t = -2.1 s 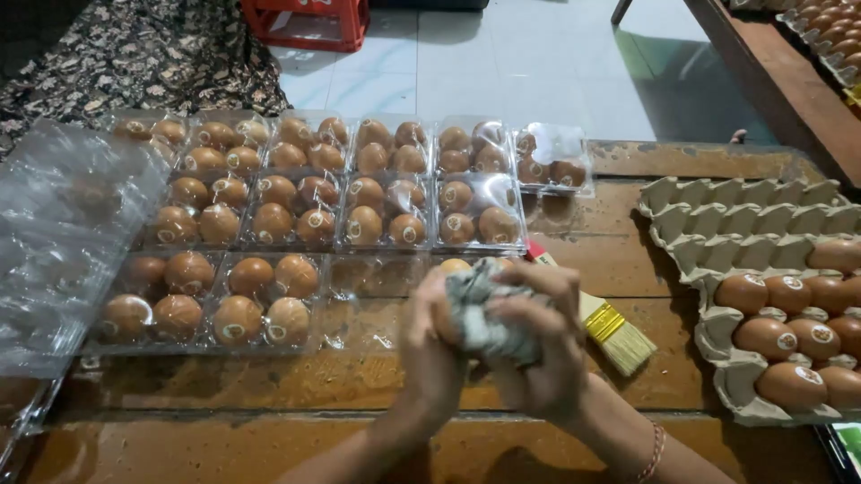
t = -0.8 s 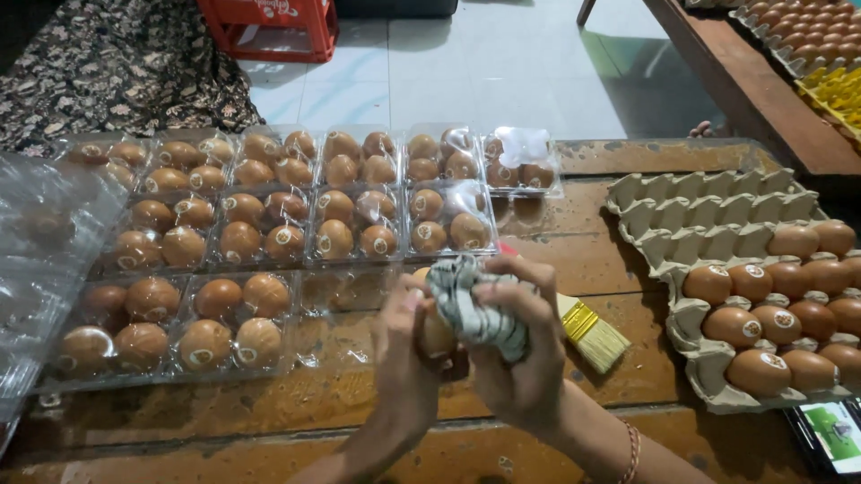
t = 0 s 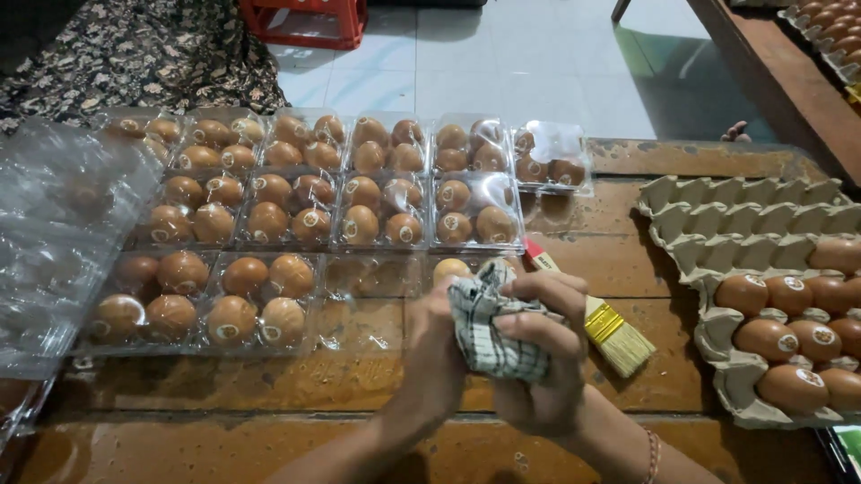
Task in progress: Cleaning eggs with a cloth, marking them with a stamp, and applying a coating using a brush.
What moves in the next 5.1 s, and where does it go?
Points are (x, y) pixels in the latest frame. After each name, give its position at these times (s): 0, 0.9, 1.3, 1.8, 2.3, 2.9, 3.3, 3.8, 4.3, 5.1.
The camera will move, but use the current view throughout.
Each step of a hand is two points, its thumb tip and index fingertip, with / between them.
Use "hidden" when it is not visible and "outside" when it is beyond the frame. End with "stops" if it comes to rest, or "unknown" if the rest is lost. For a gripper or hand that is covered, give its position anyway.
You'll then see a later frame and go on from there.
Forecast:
checkered cloth: (492, 327) (505, 315) (477, 324) (499, 309) (474, 298) (448, 332) (491, 282) (511, 287) (469, 308) (449, 343)
brown egg: hidden hidden hidden hidden (454, 255) (453, 277) (450, 273) (465, 289) (454, 289) (438, 289)
left hand: (461, 287)/(492, 312) (462, 289)/(516, 288) (435, 263)/(489, 276) (441, 271)/(505, 273) (431, 257)/(477, 256) (427, 274)/(457, 265) (426, 264)/(483, 254) (456, 287)/(508, 291) (440, 273)/(461, 269) (417, 272)/(449, 281)
right hand: (491, 340)/(510, 325) (492, 329)/(525, 311) (471, 352)/(497, 332) (493, 322)/(518, 302) (470, 327)/(486, 293) (450, 355)/(450, 341) (481, 297)/(504, 267) (504, 295)/(526, 263) (471, 328)/(482, 297) (452, 357)/(465, 332)

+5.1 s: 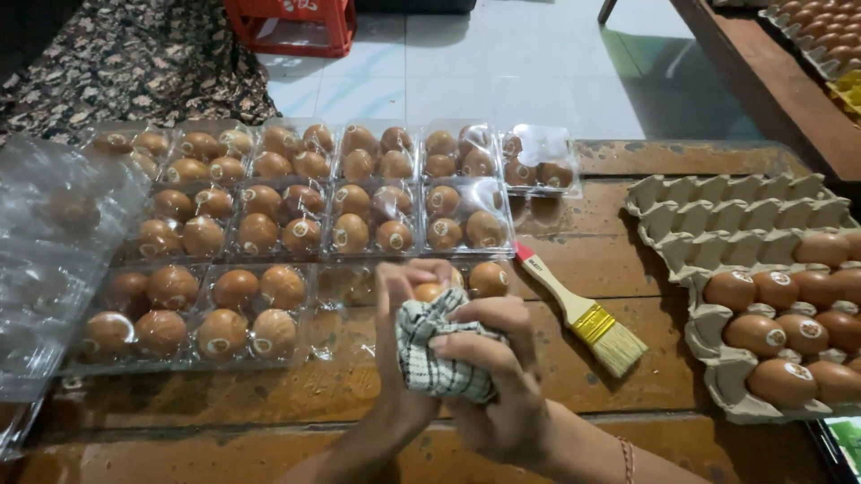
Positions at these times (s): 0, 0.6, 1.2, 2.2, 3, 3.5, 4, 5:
checkered cloth: (439, 350) (447, 344) (467, 330) (507, 282) (508, 308) (521, 314) (504, 329) (507, 309)
brown egg: (428, 296) (421, 288) hidden (469, 303) (454, 307) (473, 337) (456, 336) hidden
left hand: (406, 279)/(438, 287) (367, 270)/(418, 271) (415, 276)/(444, 289) (443, 269)/(487, 271) (413, 267)/(461, 272) (453, 295)/(469, 303) (429, 288)/(465, 329) (463, 292)/(494, 270)
right hand: (443, 363)/(454, 338) (452, 370)/(453, 349) (463, 355)/(477, 316) (505, 295)/(522, 256) (494, 340)/(520, 296) (509, 346)/(546, 302) (496, 348)/(522, 328) (504, 319)/(525, 294)

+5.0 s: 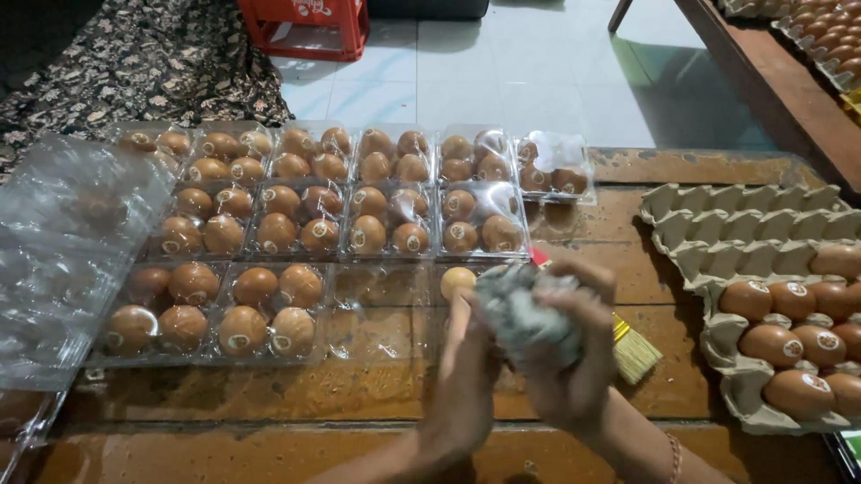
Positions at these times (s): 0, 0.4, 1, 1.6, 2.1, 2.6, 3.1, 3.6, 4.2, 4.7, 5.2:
checkered cloth: (525, 315) (519, 335) (536, 320) (542, 333) (560, 316) (553, 311) (556, 273) (509, 304) (539, 302) (579, 281) (522, 315)
brown egg: hidden hidden hidden hidden (514, 356) (500, 325) (505, 301) (498, 294) (490, 286) (524, 319) (524, 315)
left hand: (481, 297)/(510, 276) (493, 308)/(518, 309) (476, 298)/(508, 336) (488, 306)/(497, 319) (509, 342)/(523, 342) (500, 346)/(517, 298) (492, 291)/(528, 269) (464, 279)/(494, 255) (495, 293)/(503, 253) (528, 332)/(539, 285) (479, 292)/(503, 258)
right hand: (521, 324)/(544, 300) (511, 354)/(532, 336) (539, 346)/(555, 300) (537, 357)/(566, 324) (568, 340)/(581, 297) (541, 324)/(569, 299) (546, 287)/(571, 248) (500, 329)/(512, 298) (515, 326)/(547, 297) (566, 295)/(599, 267) (509, 340)/(531, 326)

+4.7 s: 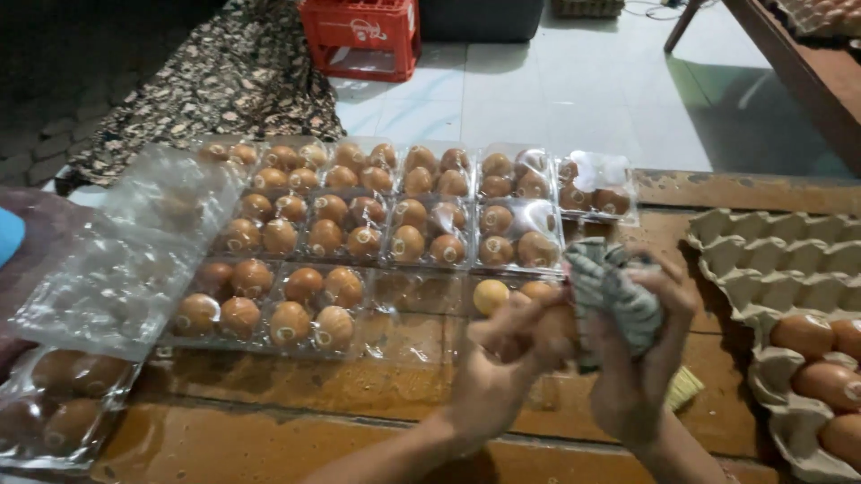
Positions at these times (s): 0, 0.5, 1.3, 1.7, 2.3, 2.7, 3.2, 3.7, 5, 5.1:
checkered cloth: (612, 296) (553, 325) (612, 293) (620, 284) (629, 286) (593, 272) (590, 282) (605, 297) (602, 265) (601, 265)
brown egg: (554, 329) (555, 325) (555, 319) (565, 332) (571, 335) (541, 291) (486, 243) (546, 328) (550, 345) (548, 345)
left hand: (557, 341)/(571, 297) (511, 300)/(537, 270) (568, 340)/(577, 282) (563, 333)/(573, 302) (558, 328)/(586, 301) (526, 289)/(558, 278) (473, 272)/(464, 229) (536, 355)/(559, 304) (549, 364)/(560, 316) (538, 356)/(564, 310)
right hand: (598, 309)/(632, 283) (538, 349)/(560, 335) (597, 312)/(628, 283) (610, 307)/(640, 268) (611, 308)/(650, 269) (583, 289)/(610, 248) (595, 303)/(611, 260) (589, 330)/(595, 267) (572, 281)/(603, 235) (582, 284)/(608, 240)

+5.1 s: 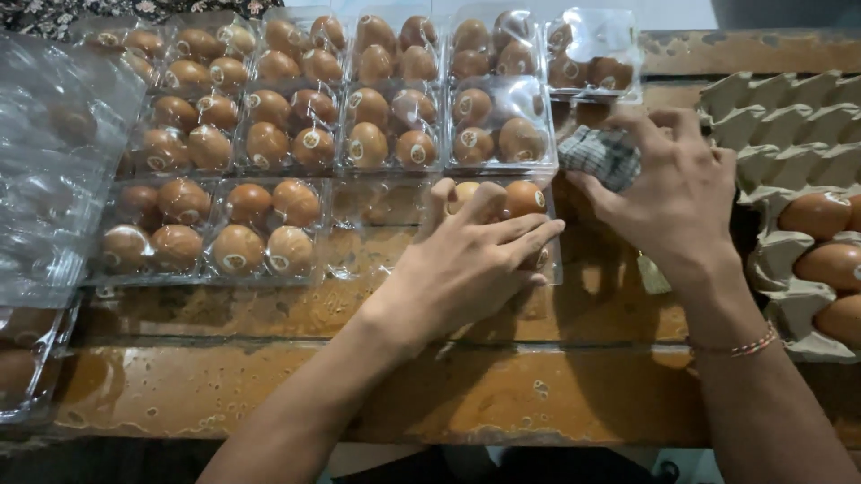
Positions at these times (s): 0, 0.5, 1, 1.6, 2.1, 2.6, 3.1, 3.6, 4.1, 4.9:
checkered cloth: (600, 156) (617, 170) stops
brown egg: (536, 253) (523, 252) (529, 271) (535, 303) (486, 321) (479, 322) (460, 300) (457, 291) (455, 289) (432, 280)
clear plastic four-egg box: (439, 231) (439, 231) (451, 241) (461, 266) (499, 286) (494, 292) (482, 272) (475, 266) (476, 264) (461, 261)
left hand: (525, 266)/(556, 213) (323, 266)/(280, 231) (381, 276)/(312, 238) (376, 295)/(322, 267) (410, 318)/(434, 323) (435, 314)/(394, 263) (430, 280)/(389, 223) (426, 263)/(398, 219) (429, 266)/(402, 221) (410, 248)/(391, 214)
right hand: (576, 181)/(609, 125) (550, 211)/(551, 178) (565, 243)/(560, 192) (578, 240)/(561, 238) (571, 207)/(543, 219) (532, 258)/(508, 230) (519, 251)/(510, 221) (523, 242)/(510, 223) (525, 244)/(509, 214) (513, 259)/(504, 221)

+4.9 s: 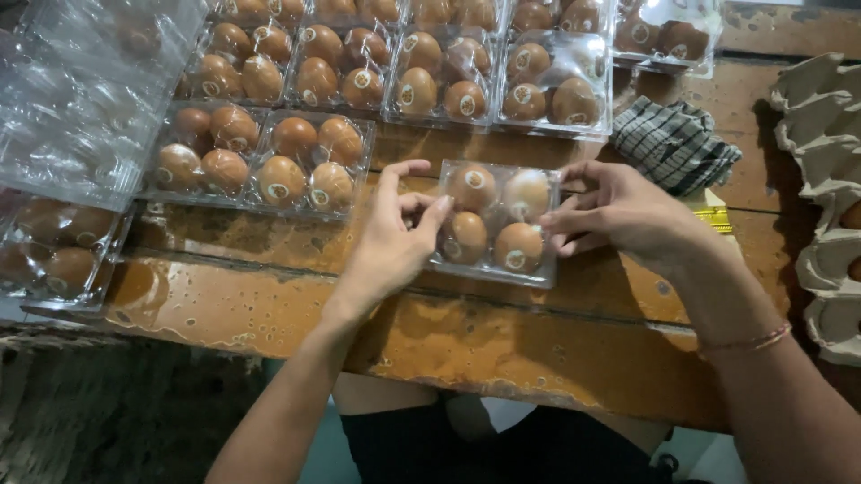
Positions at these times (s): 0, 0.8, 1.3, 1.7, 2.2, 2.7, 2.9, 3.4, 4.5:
checkered cloth: (675, 145) (675, 145) (675, 145) (675, 145) (675, 145) (675, 145) (675, 145) (675, 145) (716, 103)
brown egg: (463, 238) (445, 226) (428, 211) (428, 213) (350, 304) (146, 306) (142, 282) stops
clear plastic four-egg box: (495, 221) (482, 215) (467, 214) (466, 216) (391, 305) (177, 287) (173, 264) stops
left hand: (447, 202)/(430, 167) (427, 191)/(394, 163) (436, 241)/(382, 201) (435, 248)/(388, 207) (359, 344)/(332, 288) (161, 331)/(142, 317) (150, 302)/(128, 311) (200, 319)/(145, 311) (181, 128)/(102, 68)
right hand: (547, 226)/(542, 189) (528, 231)/(530, 185) (501, 243)/(497, 173) (500, 250)/(501, 180) (481, 327)/(445, 247) (484, 329)/(451, 264) (479, 328)/(448, 270) (495, 303)/(468, 248) (693, 122)/(729, 74)

